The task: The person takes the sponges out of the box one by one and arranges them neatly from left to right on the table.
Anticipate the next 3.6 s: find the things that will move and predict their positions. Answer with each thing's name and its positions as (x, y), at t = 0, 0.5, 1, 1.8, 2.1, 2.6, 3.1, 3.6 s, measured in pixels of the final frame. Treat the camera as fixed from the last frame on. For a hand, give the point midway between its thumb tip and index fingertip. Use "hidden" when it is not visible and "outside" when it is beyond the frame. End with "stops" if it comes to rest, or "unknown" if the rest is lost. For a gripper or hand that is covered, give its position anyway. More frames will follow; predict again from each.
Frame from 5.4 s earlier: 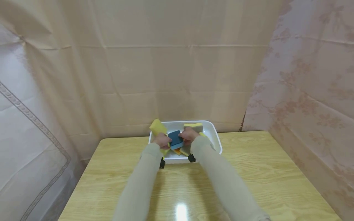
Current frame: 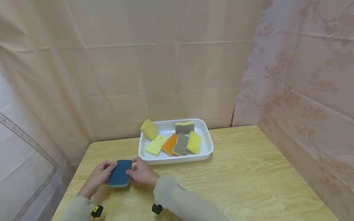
blue sponge: (120, 173) (122, 178) stops
left hand: (117, 164) (119, 169) (120, 170) (120, 171) (120, 172) (118, 173) (121, 165) (131, 149)
right hand: (130, 167) (131, 171) (131, 172) (131, 173) (131, 173) (132, 174) (134, 170) (144, 146)

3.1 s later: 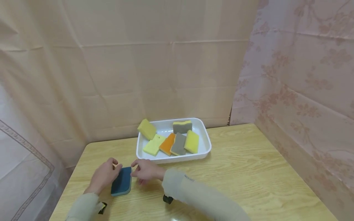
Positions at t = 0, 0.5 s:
left hand: (119, 165) (128, 150)
right hand: (132, 171) (142, 146)

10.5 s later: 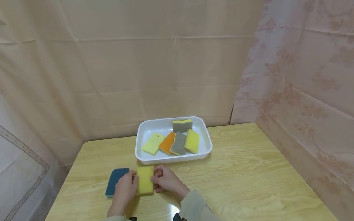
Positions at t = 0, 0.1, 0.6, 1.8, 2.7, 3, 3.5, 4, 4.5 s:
left hand: (137, 175) (136, 175) (135, 177) (136, 178) (134, 176) (134, 173) (139, 162) (144, 156) (146, 153)
right hand: (152, 176) (152, 176) (151, 178) (150, 178) (151, 177) (152, 176) (153, 168) (158, 155) (162, 145)

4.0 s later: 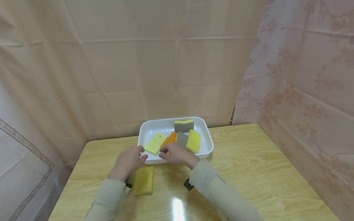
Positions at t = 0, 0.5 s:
right hand: (160, 155) (164, 145)

